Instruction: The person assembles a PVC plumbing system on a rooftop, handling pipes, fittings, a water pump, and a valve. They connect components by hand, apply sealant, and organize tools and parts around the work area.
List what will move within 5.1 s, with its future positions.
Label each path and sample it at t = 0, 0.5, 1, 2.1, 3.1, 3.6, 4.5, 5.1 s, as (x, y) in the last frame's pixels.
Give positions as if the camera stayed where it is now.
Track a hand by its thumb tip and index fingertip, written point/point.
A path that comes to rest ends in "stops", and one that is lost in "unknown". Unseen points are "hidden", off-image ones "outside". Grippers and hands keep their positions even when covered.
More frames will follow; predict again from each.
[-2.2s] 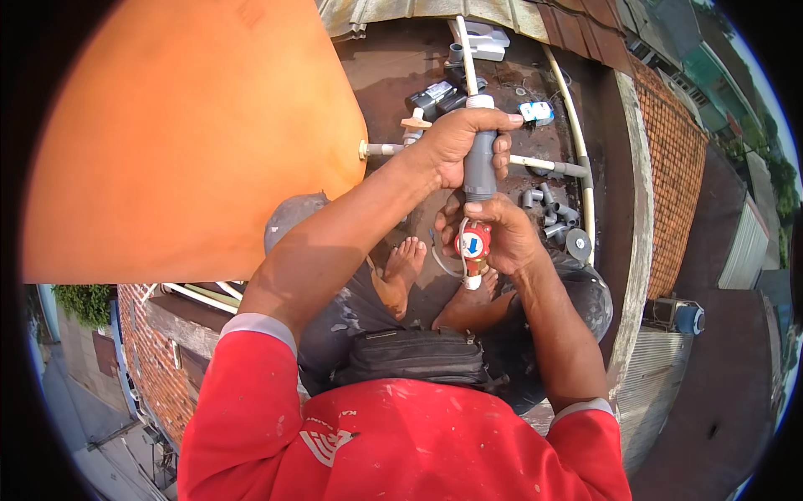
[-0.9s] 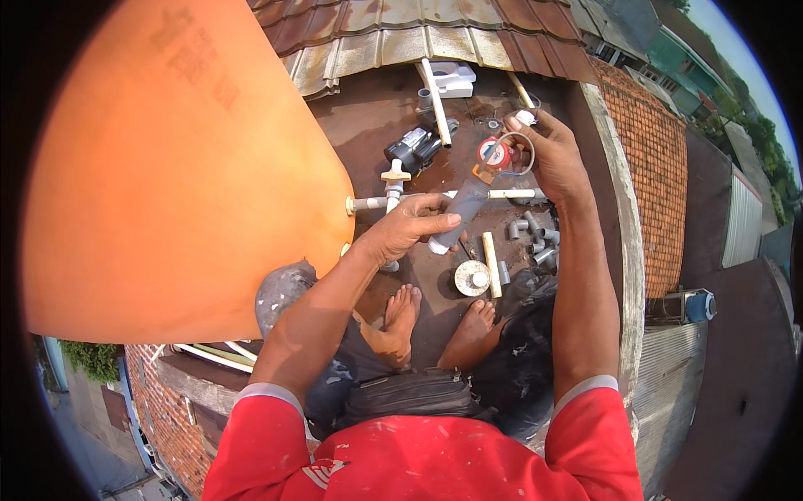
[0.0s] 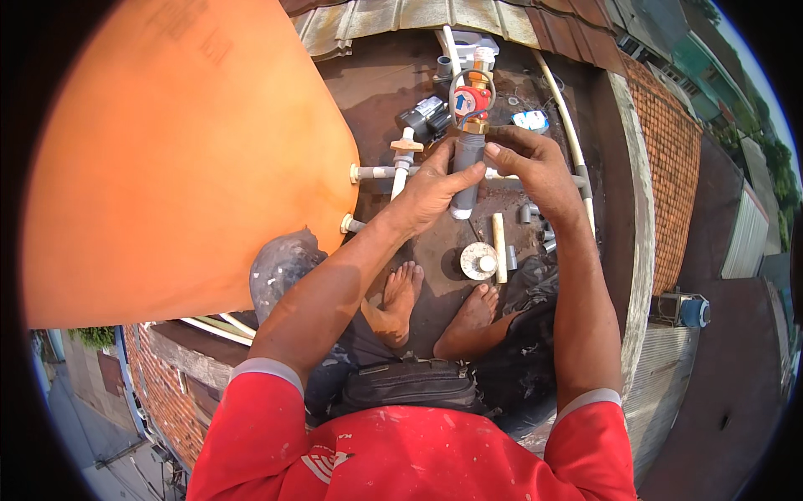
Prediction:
red and brass flow switch with grey pipe: (470, 132) (531, 149) (502, 233) (513, 236) (511, 242) (523, 186) (468, 194) (460, 204)
left hand: (480, 164)/(481, 151) (478, 137)/(464, 150) (438, 82)/(429, 63) (454, 83)/(436, 71) (443, 76)/(433, 67) (516, 140)/(516, 149) (467, 145)/(485, 153) (453, 155)/(476, 167)
right hand: (490, 146)/(486, 135) (525, 140)/(515, 152) (493, 234)/(504, 242) (515, 210)/(531, 216) (506, 257)/(520, 246) (502, 215)/(520, 209) (539, 240)/(541, 236) (518, 253)/(526, 248)

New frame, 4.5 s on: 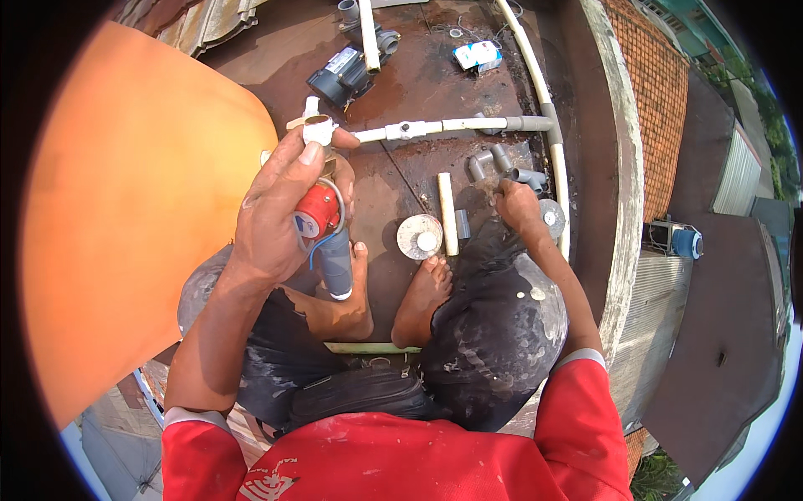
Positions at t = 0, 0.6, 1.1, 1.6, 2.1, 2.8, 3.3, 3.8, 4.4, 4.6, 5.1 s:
red and brass flow switch with grey pipe: (324, 219) (328, 223) (316, 218) (309, 213) (328, 230) (343, 271) (360, 282) (246, 273) (240, 289) (244, 266) (251, 263)
grey PVC elbow: hidden hidden hidden hidden hidden (492, 183) (438, 235) (442, 233) (436, 257) (434, 254) (459, 251)
left hand: (311, 145)/(352, 141) (313, 152)/(353, 156) (293, 155)/(336, 153) (281, 147)/(324, 145) (310, 160)/(350, 161) (384, 195)/(407, 193) (380, 265)/(403, 250) (382, 260)/(382, 235) (373, 264)/(391, 232) (375, 260)/(387, 231) (384, 277)/(404, 246)
right hand: (496, 196)/(499, 191) (470, 215)/(481, 207) (526, 173)/(530, 171) (493, 154)/(497, 135) (507, 195)/(509, 194) (503, 127)/(488, 172) (439, 265)/(433, 197) (435, 235)/(438, 215) (438, 294)/(444, 224) (445, 251)/(441, 239) (461, 178)/(455, 214)

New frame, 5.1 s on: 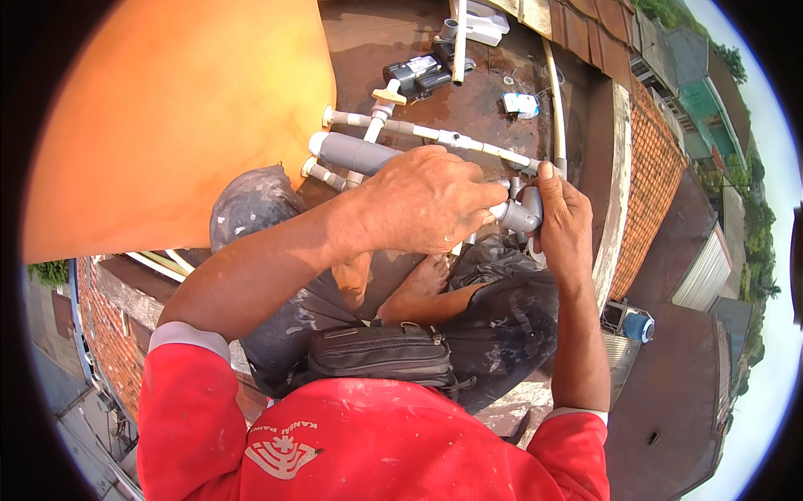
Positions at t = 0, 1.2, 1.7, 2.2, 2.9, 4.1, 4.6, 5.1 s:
red and brass flow switch with grey pipe: (374, 158) (360, 156) (372, 143) (350, 185) (353, 196) (334, 198) (450, 235) (341, 172)
grey PVC elbow: (523, 214) (515, 211) (512, 226) (499, 239) (499, 236) (516, 212) (516, 208) (507, 188)
left hand: (472, 214)/(494, 195) (462, 207)/(481, 192) (475, 212)/(482, 197) (453, 238)/(472, 227) (466, 240)/(475, 224) (473, 227)/(458, 223) (488, 213)/(483, 221) (476, 192)/(469, 187)
right hand: (547, 164)/(523, 192) (510, 220)/(538, 188) (518, 210)/(499, 211) (491, 247)/(518, 211) (503, 211)/(507, 223) (498, 217)/(520, 207) (500, 229)/(525, 186) (506, 191)/(513, 180)

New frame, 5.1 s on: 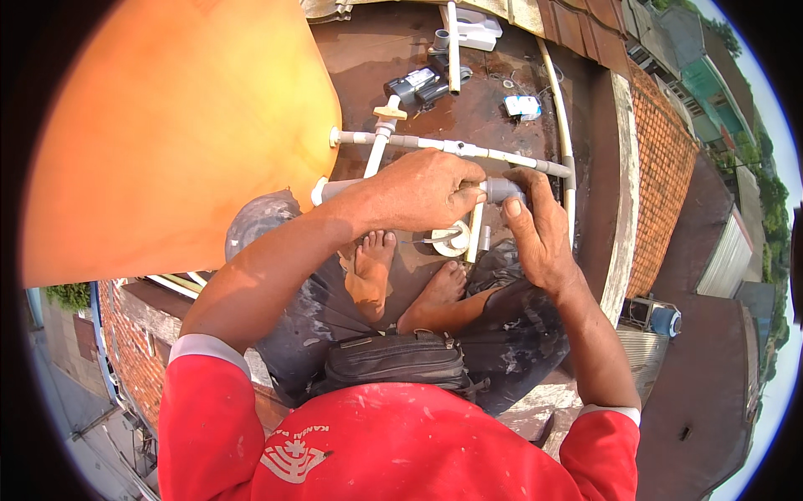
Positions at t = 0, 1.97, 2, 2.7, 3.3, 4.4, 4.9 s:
red and brass flow switch with grey pipe: (345, 190) (471, 221) (476, 223) (481, 163) (611, 211) (515, 238) (504, 263)
grey PVC elbow: (504, 190) (550, 158) (552, 160) (509, 68) (623, 151) (535, 199) (511, 226)
left hand: (476, 197)/(470, 194) (493, 207)/(504, 210) (491, 202)/(508, 208) (501, 117)/(513, 132) (447, 123)/(449, 137) (489, 231)/(484, 223) (439, 47)/(444, 28)
right hand: (501, 193)/(510, 182) (551, 174)/(507, 126) (547, 191)/(495, 127) (446, 205)/(453, 184) (593, 220)/(595, 225) (502, 239)/(501, 239) (492, 269)/(503, 275)

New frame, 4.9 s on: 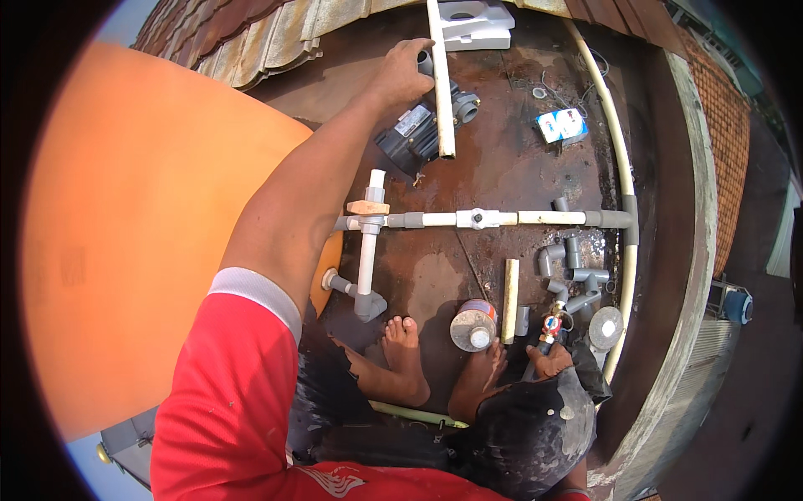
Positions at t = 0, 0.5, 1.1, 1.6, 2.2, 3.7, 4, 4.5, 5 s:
black water pump: (419, 133) (415, 130) (413, 127) (417, 138) (453, 141) (501, 153) stops
long white PVC pipe: (442, 75) (443, 74) (433, 67) (433, 73) (417, 77) (413, 95) stops
grey PVC socket adapter: (424, 61) (423, 65) (423, 69) (442, 76) (461, 85) stops
left hand: (427, 72)/(428, 43) (424, 77)/(427, 62) (452, 89)/(414, 53) (447, 90)/(415, 52) (422, 97)/(414, 85) (479, 82)/(480, 78) (486, 83)/(492, 80) (491, 79)/(496, 77) (479, 78)/(483, 76)
right hand: (532, 349)/(547, 350) (432, 118)/(436, 127) (426, 118)/(419, 126) (433, 114)/(453, 91) (472, 138)/(499, 117) (520, 131)/(526, 118) (523, 127)/(530, 118) (523, 134)/(526, 127) (524, 133)/(528, 128)

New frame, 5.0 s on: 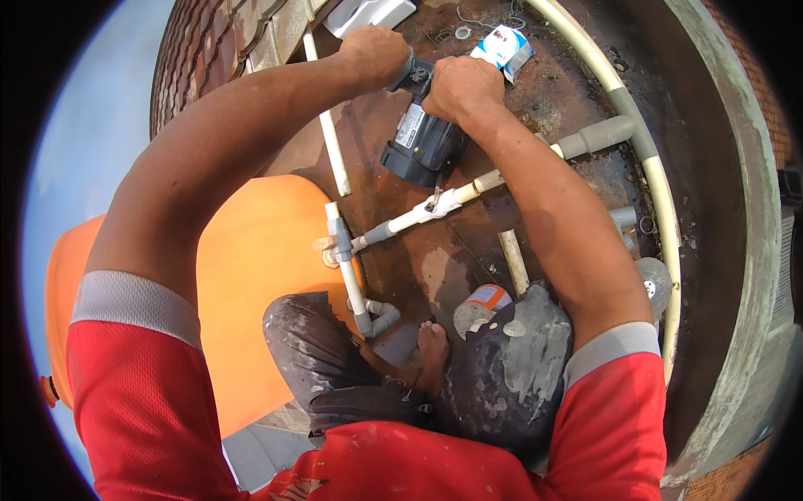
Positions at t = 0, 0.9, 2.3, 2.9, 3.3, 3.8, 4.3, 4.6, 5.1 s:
black water pump: (427, 133) (425, 133) (445, 111) stops
grey PVC socket adapter: (411, 66) (411, 66) (468, 31) (461, 30) (451, 31) (440, 33) (447, 35) (452, 37) (443, 36)
left hand: (373, 69)/(378, 63) (408, 112)/(388, 91) (482, 137)/(423, 92) (475, 140)/(423, 91) (475, 142)/(425, 92) (473, 139)/(417, 91) (480, 138)/(426, 88) (473, 140)/(420, 92) (474, 142)/(422, 94)
right hand: (443, 92)/(452, 81) (397, 65)/(419, 45) (404, 42)/(407, 42) (398, 38)/(392, 39) (396, 44)/(392, 42) (402, 56)/(395, 48) (407, 46)/(412, 38) (390, 57)/(394, 55) (392, 69)/(390, 59)

